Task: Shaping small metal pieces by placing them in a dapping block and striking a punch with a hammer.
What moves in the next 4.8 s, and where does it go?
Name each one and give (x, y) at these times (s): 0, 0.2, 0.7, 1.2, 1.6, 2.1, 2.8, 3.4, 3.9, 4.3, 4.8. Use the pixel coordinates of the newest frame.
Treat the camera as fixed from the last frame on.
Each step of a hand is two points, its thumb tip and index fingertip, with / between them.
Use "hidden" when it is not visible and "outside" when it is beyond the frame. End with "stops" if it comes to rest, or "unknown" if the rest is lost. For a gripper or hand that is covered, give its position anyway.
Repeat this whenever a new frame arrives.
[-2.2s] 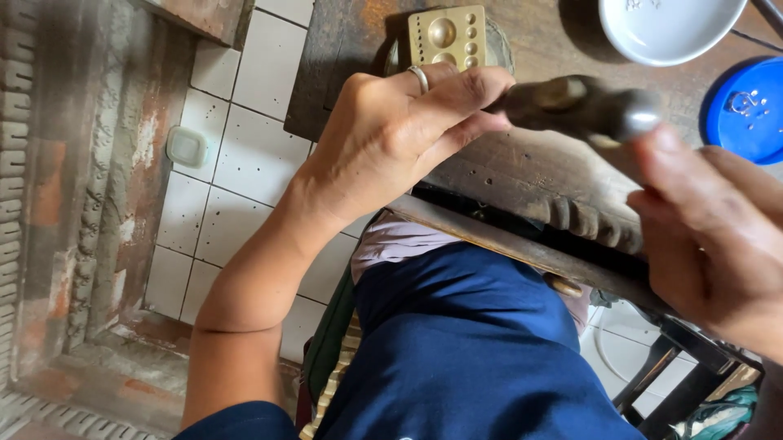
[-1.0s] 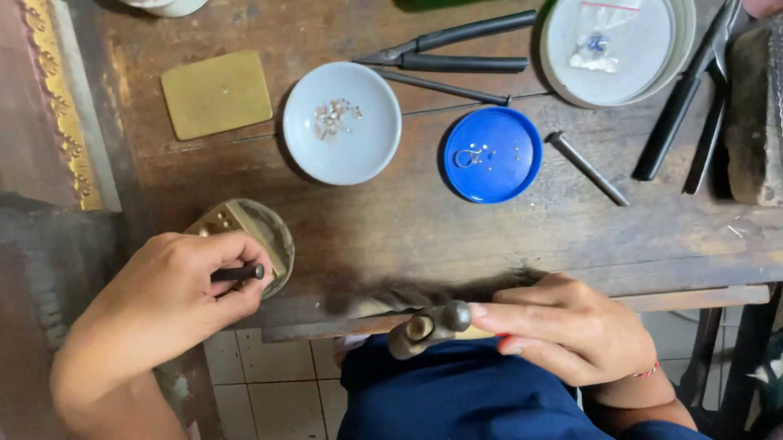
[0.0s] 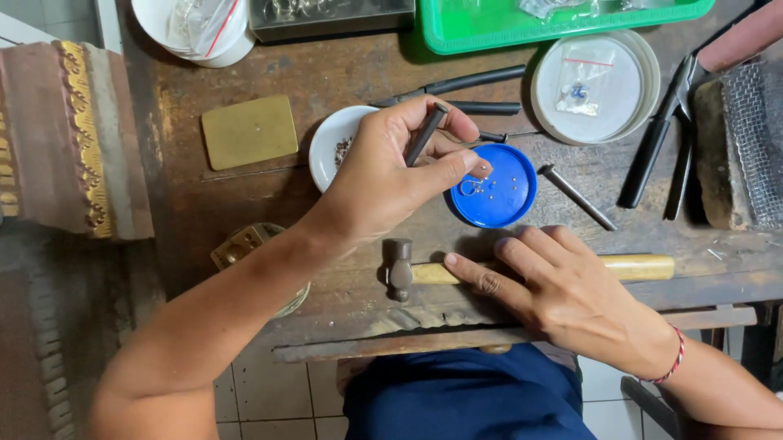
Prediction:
steel dapping punch: (425, 133) (425, 136) (376, 150) (370, 149) (398, 151) (432, 154) (426, 161) stops
small silver ring: (470, 186) (470, 186) (470, 186) (470, 186) (480, 177) (498, 161) (506, 161) (506, 169) stops
left hand: (478, 156)/(471, 139) (481, 162)/(472, 145) (437, 179)/(427, 169) (394, 156)/(416, 156) (418, 183)/(432, 210) (497, 156)/(492, 168) (502, 181)/(499, 164) (502, 181)/(500, 172) (502, 184)/(500, 176) (504, 182)/(503, 170) (503, 182)/(500, 168)
right hand: (494, 283)/(451, 254) (510, 259)/(492, 222) (460, 174)/(479, 170) (558, 128)/(569, 134) (616, 110)/(632, 114) (558, 195)/(556, 194) (542, 156)/(537, 164) (525, 157)/(522, 164) (529, 168)/(523, 166) stops

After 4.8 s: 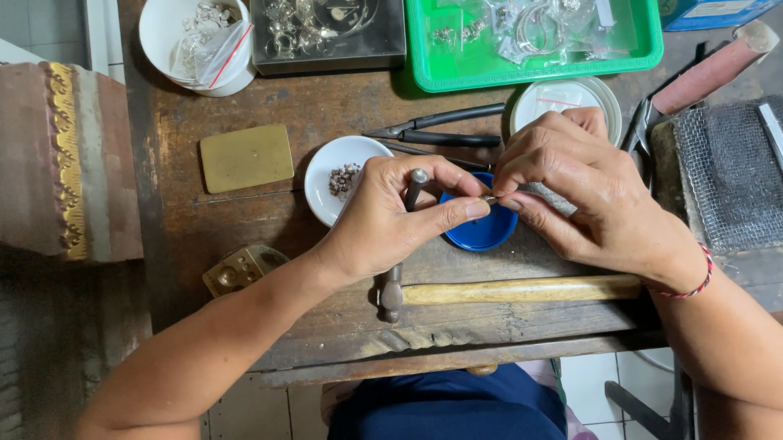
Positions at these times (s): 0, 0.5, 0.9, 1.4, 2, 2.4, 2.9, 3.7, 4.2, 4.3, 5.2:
steel dapping punch: (414, 188) (411, 185) (409, 183) (420, 190) (411, 191) (411, 189) (417, 189) (456, 240) (436, 217) (435, 219) (261, 152)
small silver ring: (488, 198) (487, 186) (477, 181) (479, 185) (478, 183) (475, 180) (478, 185) (473, 208) (471, 217) stops
left hand: (485, 208)/(482, 196) (481, 201)/(481, 189) (478, 193)/(472, 186) (484, 200)/(481, 195) (475, 194)/(475, 188) (475, 194)/(475, 187) (481, 200)/(478, 190) (440, 218)/(474, 218) (484, 192)/(441, 202) (483, 191)/(447, 202) (302, 133)/(273, 156)
right hand: (506, 196)/(503, 194) (511, 220)/(532, 214) (470, 320)/(491, 292) (474, 314)/(490, 286) (499, 194)/(502, 177) (500, 196)/(494, 177) (520, 179)/(521, 163) (564, 143)/(549, 144) (509, 213)/(554, 210) (508, 211)/(572, 218) (457, 322)/(424, 288)

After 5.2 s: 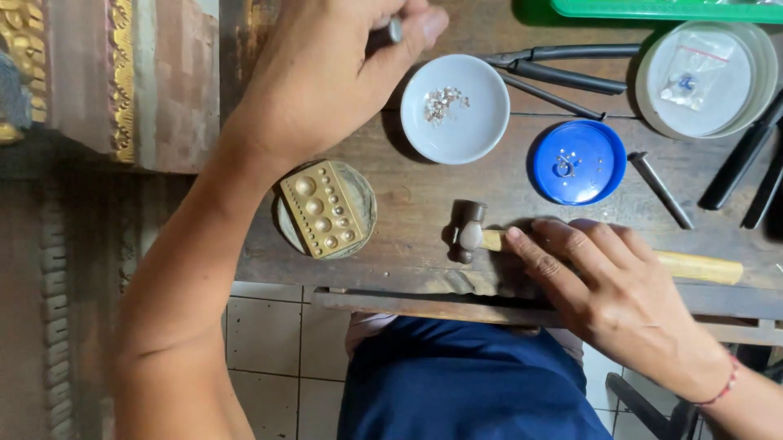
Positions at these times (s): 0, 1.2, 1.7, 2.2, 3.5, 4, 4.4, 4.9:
ball-peen hammer with wooden handle: (538, 247) (538, 247) (538, 247) (516, 227) hidden hidden hidden (579, 166)
steel dapping punch: (384, 34) (418, 148) (411, 116) (255, 264) (220, 255) (323, 237) (341, 241) (330, 231)
left hand: (433, 19)/(397, 41) (469, 158)/(476, 149) (449, 73)/(456, 87) (286, 229)/(286, 227) (215, 277)/(271, 239) (340, 245)/(321, 230) (345, 243)/(326, 230) (335, 241)/(325, 220)
right hand: (534, 270)/(509, 227) (538, 246)/(520, 220) (538, 247)/(520, 222) (520, 240)/(502, 233) unknown

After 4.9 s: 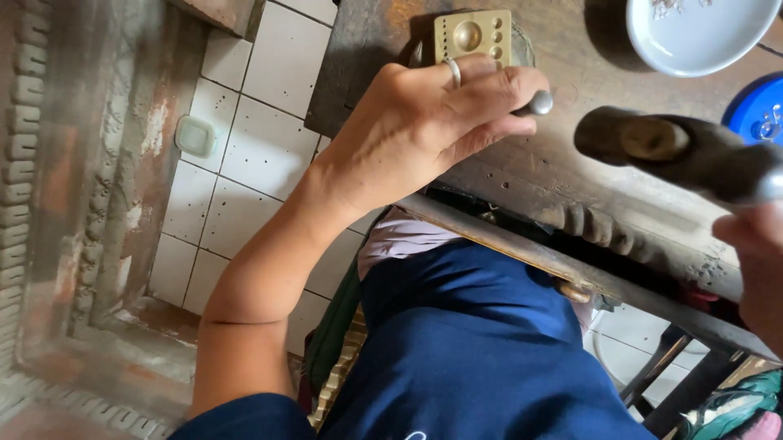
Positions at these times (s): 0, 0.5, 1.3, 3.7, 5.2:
ball-peen hammer with wooden handle: (685, 153) (672, 146) (711, 115) (691, 125) hidden
steel dapping punch: (533, 105) (526, 99) (515, 95) (525, 90) (527, 93)
left hand: (529, 121)/(537, 86) (523, 124)/(533, 82) (517, 119)/(518, 88) (525, 116)/(525, 76) (527, 118)/(523, 80)
right hand: (729, 233)/(743, 219) (725, 192)/(709, 164) (774, 242)/(751, 224) (772, 194)/(758, 225) unknown

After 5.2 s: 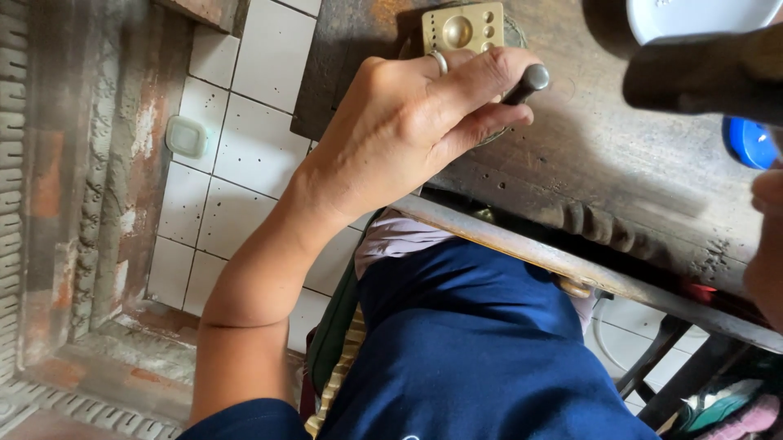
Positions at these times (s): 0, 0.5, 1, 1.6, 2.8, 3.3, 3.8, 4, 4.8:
ball-peen hammer with wooden handle: hidden (666, 127) (722, 169) (640, 118) (612, 122) (743, 250) (747, 265) (773, 265) (746, 267)
steel dapping punch: (527, 84) (526, 69) (542, 94) (535, 109) (534, 107) (478, 142) (481, 135) (541, 83) outside
left hand: (528, 110)/(523, 70) (525, 105)/(535, 50) (536, 109)/(548, 71) (533, 122)/(544, 87) (528, 116)/(548, 84) (484, 123)/(508, 113) (497, 135)/(508, 125) (553, 114)/(558, 114) outside

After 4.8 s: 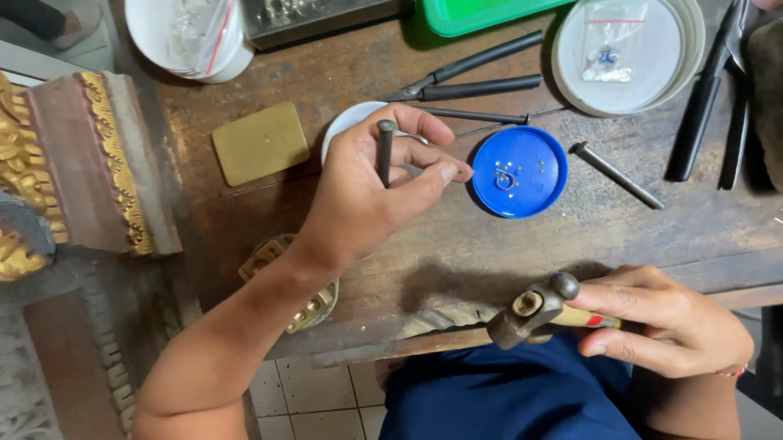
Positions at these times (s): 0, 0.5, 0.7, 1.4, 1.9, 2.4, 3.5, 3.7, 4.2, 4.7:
ball-peen hammer with wooden handle: (553, 312) (552, 309) (554, 310) (544, 317) (538, 317) (539, 317) (545, 324) (541, 325) (537, 321) (558, 305)
steel dapping punch: (384, 152) (385, 156) (387, 155) (430, 182) (486, 224) (477, 216) hidden hidden hidden (350, 291)
left hand: (450, 165)/(445, 146) (452, 168)/(446, 147) (452, 167)/(447, 148) (479, 178)/(488, 170) (467, 171)/(515, 178) (513, 181)/(501, 180) unknown
right hand: (590, 348)/(563, 294) (587, 348)/(557, 293) (587, 348)/(558, 294) (589, 352)/(559, 295) (586, 355)/(553, 295) (587, 355)/(553, 291) (580, 358)/(547, 308) (575, 356)/(544, 314) (579, 351)/(545, 308) (590, 348)/(561, 284)

